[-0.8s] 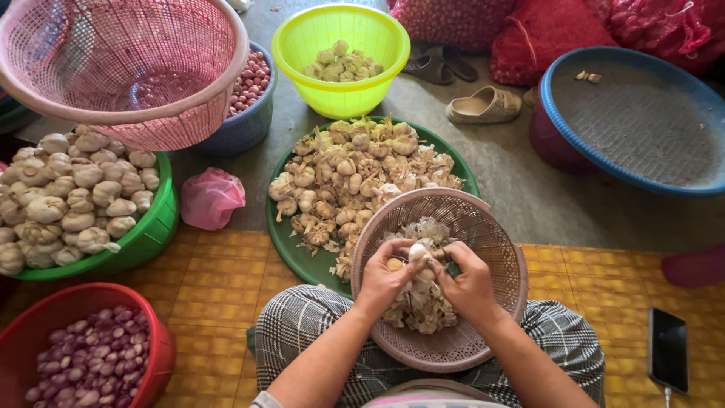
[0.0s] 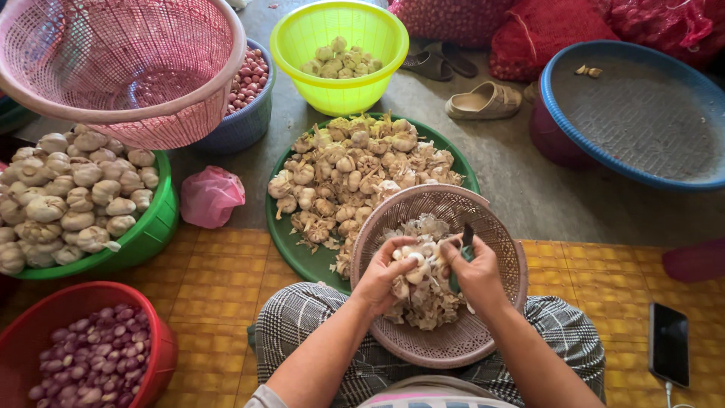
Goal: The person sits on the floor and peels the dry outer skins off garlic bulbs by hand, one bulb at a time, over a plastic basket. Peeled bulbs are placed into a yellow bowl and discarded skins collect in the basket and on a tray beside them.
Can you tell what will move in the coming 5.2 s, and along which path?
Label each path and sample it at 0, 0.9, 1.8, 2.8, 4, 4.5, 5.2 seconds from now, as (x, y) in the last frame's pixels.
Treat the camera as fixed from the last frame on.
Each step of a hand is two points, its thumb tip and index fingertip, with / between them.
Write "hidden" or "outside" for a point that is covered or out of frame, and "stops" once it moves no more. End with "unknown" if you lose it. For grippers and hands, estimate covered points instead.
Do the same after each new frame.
small green-handled knife: (461, 258) hidden (416, 170) (447, 257) (447, 263) (455, 281) (442, 270)
left hand: (412, 257)/(413, 239) (416, 260)/(414, 238) (400, 243)/(408, 235) (418, 259)/(410, 244) (419, 268)/(413, 250) (416, 266)/(414, 254) (412, 262)/(411, 247)
right hand: (446, 246)/(446, 245) (433, 274)/(439, 233) (402, 159)/(397, 144) (430, 262)/(431, 254) (432, 264)/(429, 261) (444, 254)/(436, 251) (423, 266)/(424, 252)

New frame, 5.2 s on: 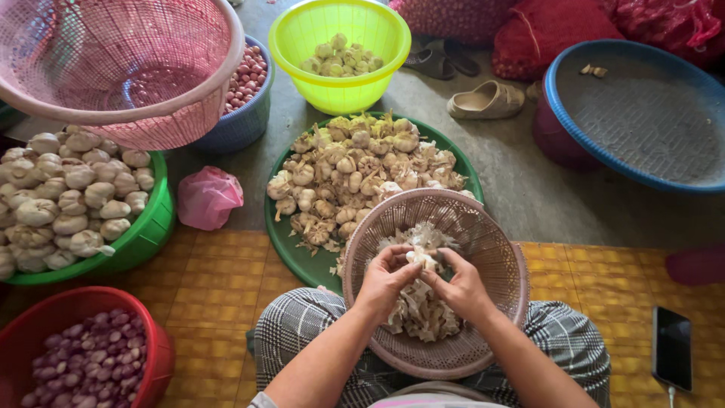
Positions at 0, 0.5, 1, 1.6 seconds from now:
small green-handled knife: (446, 273) (449, 277) (450, 257) hidden
right hand: (426, 269)/(427, 255) (435, 262)/(431, 261) (433, 254)/(431, 257) (433, 270)/(426, 256)

